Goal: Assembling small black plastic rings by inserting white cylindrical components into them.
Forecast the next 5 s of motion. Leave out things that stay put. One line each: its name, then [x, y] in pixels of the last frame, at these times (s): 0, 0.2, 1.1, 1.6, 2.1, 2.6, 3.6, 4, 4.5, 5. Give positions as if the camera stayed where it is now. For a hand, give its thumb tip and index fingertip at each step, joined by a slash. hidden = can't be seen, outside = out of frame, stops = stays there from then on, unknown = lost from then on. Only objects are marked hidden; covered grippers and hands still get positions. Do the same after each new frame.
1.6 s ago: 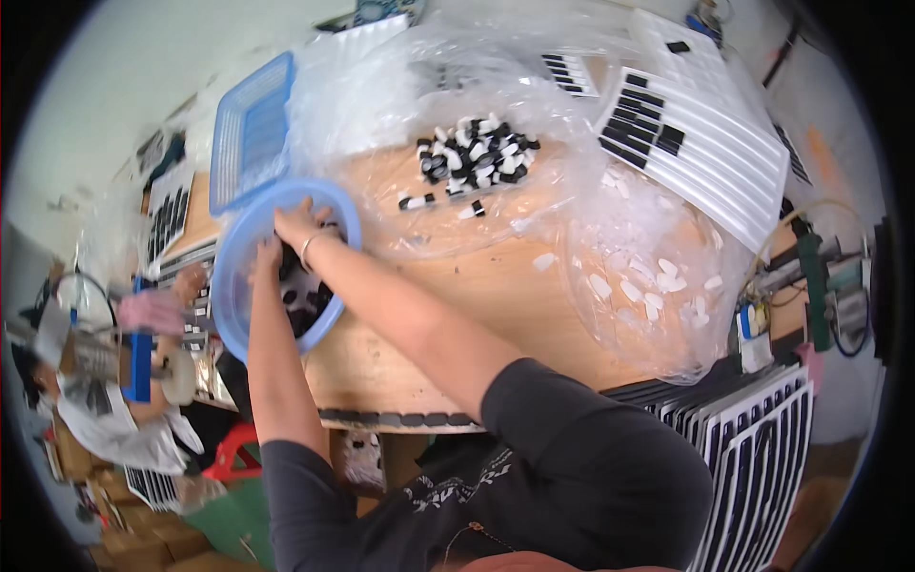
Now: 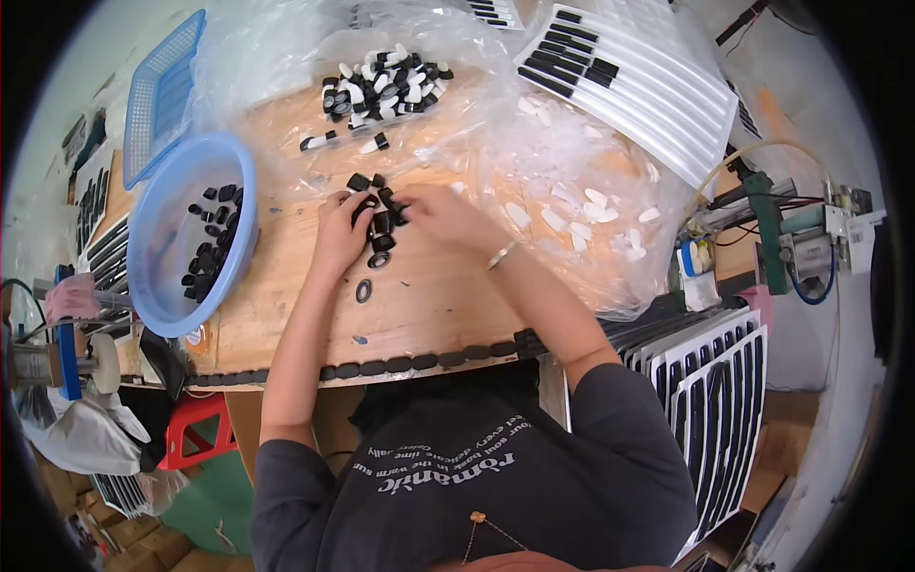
handful of black plastic rings: [379, 214] [364, 200] stops
white plastic insert: hidden [450, 196] [429, 202] [419, 221] [433, 200] [429, 206] [414, 211] [420, 208] [417, 208] [422, 216]
left hand: [367, 208]/[365, 192] [364, 217]/[361, 197] [412, 232]/[406, 216] [403, 228]/[397, 201] [403, 221]/[395, 202] [395, 219]/[398, 213] stops
right hand: [400, 207]/[391, 190] [459, 197]/[444, 187] [430, 205]/[432, 192] [415, 225]/[409, 214] [417, 216]/[411, 201] [415, 215]/[409, 195] [419, 217]/[422, 205] [420, 224]/[425, 211] [422, 215]/[428, 203] [420, 230]/[423, 212]

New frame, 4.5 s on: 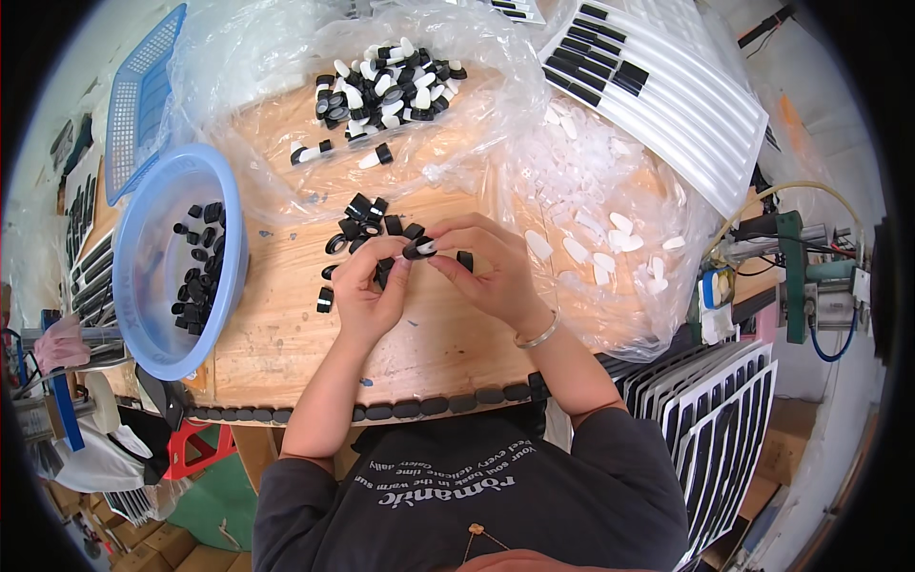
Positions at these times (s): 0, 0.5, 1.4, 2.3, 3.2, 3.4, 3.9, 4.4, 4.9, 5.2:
black oval plastic ring: [417, 249] [422, 256] [426, 267] [417, 259] [413, 264] [430, 269] [432, 277] [433, 277] [429, 291] [433, 275]
white plastic insert: [427, 247] [433, 256] [429, 267] hidden [413, 264] [430, 269] stops
left hand: [404, 258]/[405, 251] [407, 260]/[409, 254] [417, 276]/[420, 265] [416, 263]/[405, 238] [417, 275]/[409, 238] [429, 280]/[423, 245] [432, 282]/[426, 254] [439, 289]/[427, 257] [439, 293]/[434, 269] [428, 284]/[431, 256]
right hand: [434, 258]/[441, 246] [431, 273]/[435, 253] [425, 278]/[430, 267] [421, 278]/[423, 265] [589, 261]/[587, 256] [600, 247]/[599, 243] [474, 292]/[470, 283] [446, 298]/[449, 279] [432, 294]/[430, 279] [438, 279]/[432, 267]

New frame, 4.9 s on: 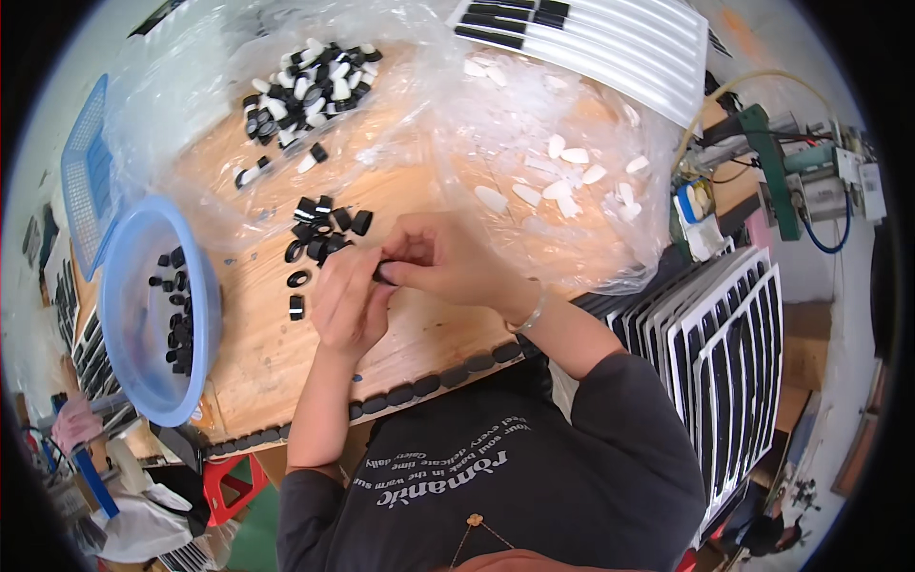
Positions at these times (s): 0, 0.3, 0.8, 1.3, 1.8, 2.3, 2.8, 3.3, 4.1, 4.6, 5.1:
black oval plastic ring: [383, 272] [385, 256] [384, 255] [384, 252] [389, 257] [378, 259] [370, 247] [385, 263] [378, 250] [385, 262] [390, 268]
small translucent plastic piece: hidden hidden hidden [527, 188] [395, 240] [394, 250] [388, 245] [394, 258] [408, 233] [390, 256] [389, 265]
left hand: [393, 272]/[379, 248] [384, 266]/[376, 237] [392, 269]/[371, 235] [388, 265]/[372, 231] [400, 265]/[381, 236] [391, 264]/[366, 240] [379, 250]/[357, 233] [390, 264]/[380, 243] [377, 252]/[364, 237] [392, 268]/[381, 244] [403, 273]/[387, 247]
right hand: [389, 274]/[383, 260] [391, 258]/[383, 248] [533, 232]/[535, 226] [534, 197]/[540, 192] [408, 253]/[406, 245] [389, 255]/[387, 250] [396, 245]/[380, 231] [394, 254]/[366, 242] [408, 242]/[401, 216] [401, 256]/[391, 246] [392, 265]/[408, 260]

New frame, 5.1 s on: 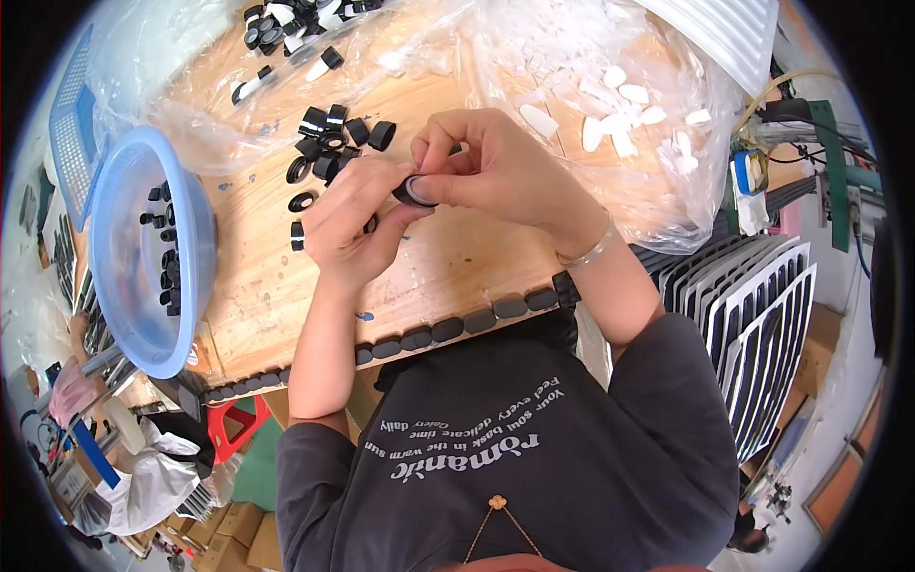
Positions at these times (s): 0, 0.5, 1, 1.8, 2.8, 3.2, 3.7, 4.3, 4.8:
black oval plastic ring: [415, 192] [416, 165] [437, 137] hidden hidden hidden hidden hidden hidden
white plastic insert: [395, 179] [396, 184] [406, 159] hidden hidden hidden hidden hidden hidden
black oval plastic ring: hidden hidden hidden [378, 138] [401, 158] [405, 152] [413, 150] stops
white plastic insert: hidden hidden hidden hidden [413, 157] [431, 149] [438, 143] [423, 147] [424, 154]
left hand: [430, 199]/[413, 165] [422, 180]/[403, 146] [379, 168]/[383, 173] [389, 157]/[395, 132] [401, 170]/[384, 132] [407, 167]/[389, 144] [397, 162]/[388, 157] [397, 169]/[398, 160] [399, 172]/[400, 162]
right hand: [418, 188]/[438, 183] [425, 174]/[409, 138] [431, 150]/[423, 130] [461, 112]/[457, 98] [426, 158]/[414, 151] [419, 172]/[407, 153] [420, 162]/[407, 144] [417, 169]/[433, 143] [420, 173]/[425, 148]

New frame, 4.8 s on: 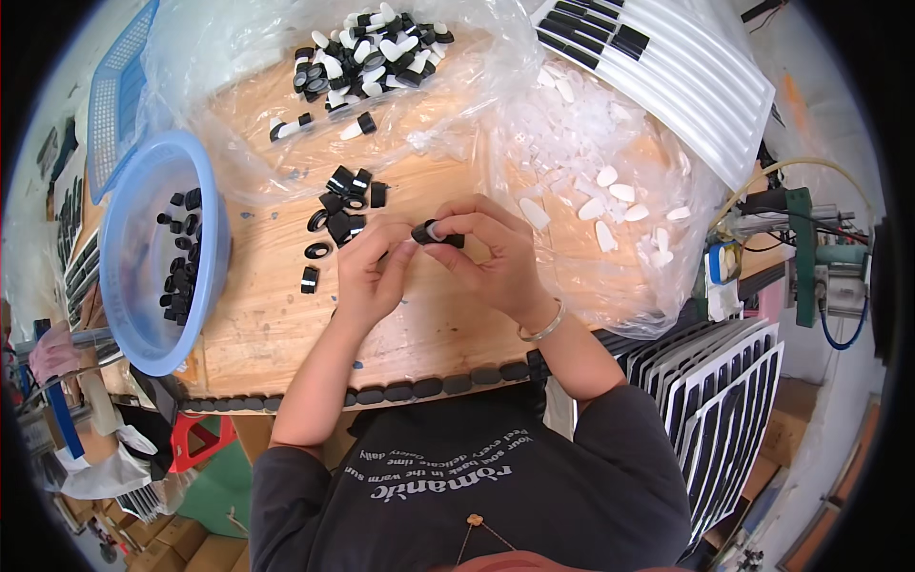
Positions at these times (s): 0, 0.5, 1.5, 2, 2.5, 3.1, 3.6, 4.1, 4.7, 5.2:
black oval plastic ring: [425, 233] [419, 241] [394, 228] [408, 228] [410, 227] [410, 236] [416, 245] [407, 225] [413, 226] [432, 253]
white plastic insert: [435, 232] [420, 243] [392, 227] [408, 228] [410, 227] [410, 236] [408, 230] stops
small translucent plastic piece: hidden hidden hidden [496, 178] [429, 236] [430, 240] hidden hidden hidden hidden
small translucent plastic piece: hidden hidden hidden hidden hidden hidden hidden hidden [540, 178] [439, 252]
left hand: [410, 242]/[413, 235] [404, 245]/[411, 234] [397, 236]/[376, 205] [412, 238]/[393, 209] [415, 238]/[398, 213] [411, 238]/[394, 212] [421, 245]/[410, 223] [407, 233]/[393, 207] [411, 238]/[400, 210] [427, 259]/[428, 233]
right hand: [429, 248]/[438, 229] [423, 258]/[428, 242] [528, 188]/[540, 193] [497, 189]/[505, 186] [434, 240]/[444, 239] [425, 240]/[421, 213] [417, 246]/[409, 230] [452, 215]/[447, 204] [541, 191]/[541, 190] [449, 255]/[468, 254]

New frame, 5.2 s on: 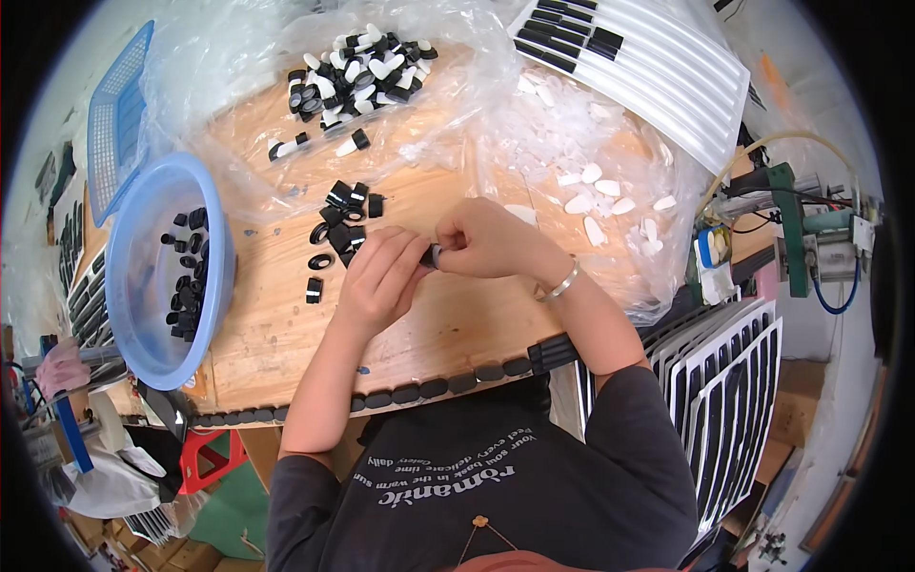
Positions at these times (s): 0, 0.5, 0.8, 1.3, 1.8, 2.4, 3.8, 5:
black oval plastic ring: [429, 256] [429, 256] [430, 221] [413, 136] hidden hidden hidden hidden
white plastic insert: [409, 232] [409, 233] [409, 234] [385, 138] hidden hidden hidden hidden
black oval plastic ring: [453, 240] [453, 240] [453, 240] [453, 240] [453, 244] [437, 231] [422, 243] [430, 227]
white plastic insert: hidden hidden hidden hidden hidden hidden [442, 249] [441, 230]
left hand: [425, 262]/[424, 236] [426, 265]/[423, 230] [417, 244]/[408, 219] [379, 223]/[381, 214] [386, 217]/[379, 195] [425, 244]/[420, 216] [427, 253]/[424, 232] [422, 241]/[420, 231]
right hand: [446, 257]/[463, 255] [426, 254]/[426, 237] [431, 231]/[425, 213] [415, 148]/[412, 132] [458, 254]/[450, 228] [451, 241]/[445, 226] [442, 256]/[433, 242] [442, 242]/[451, 225]

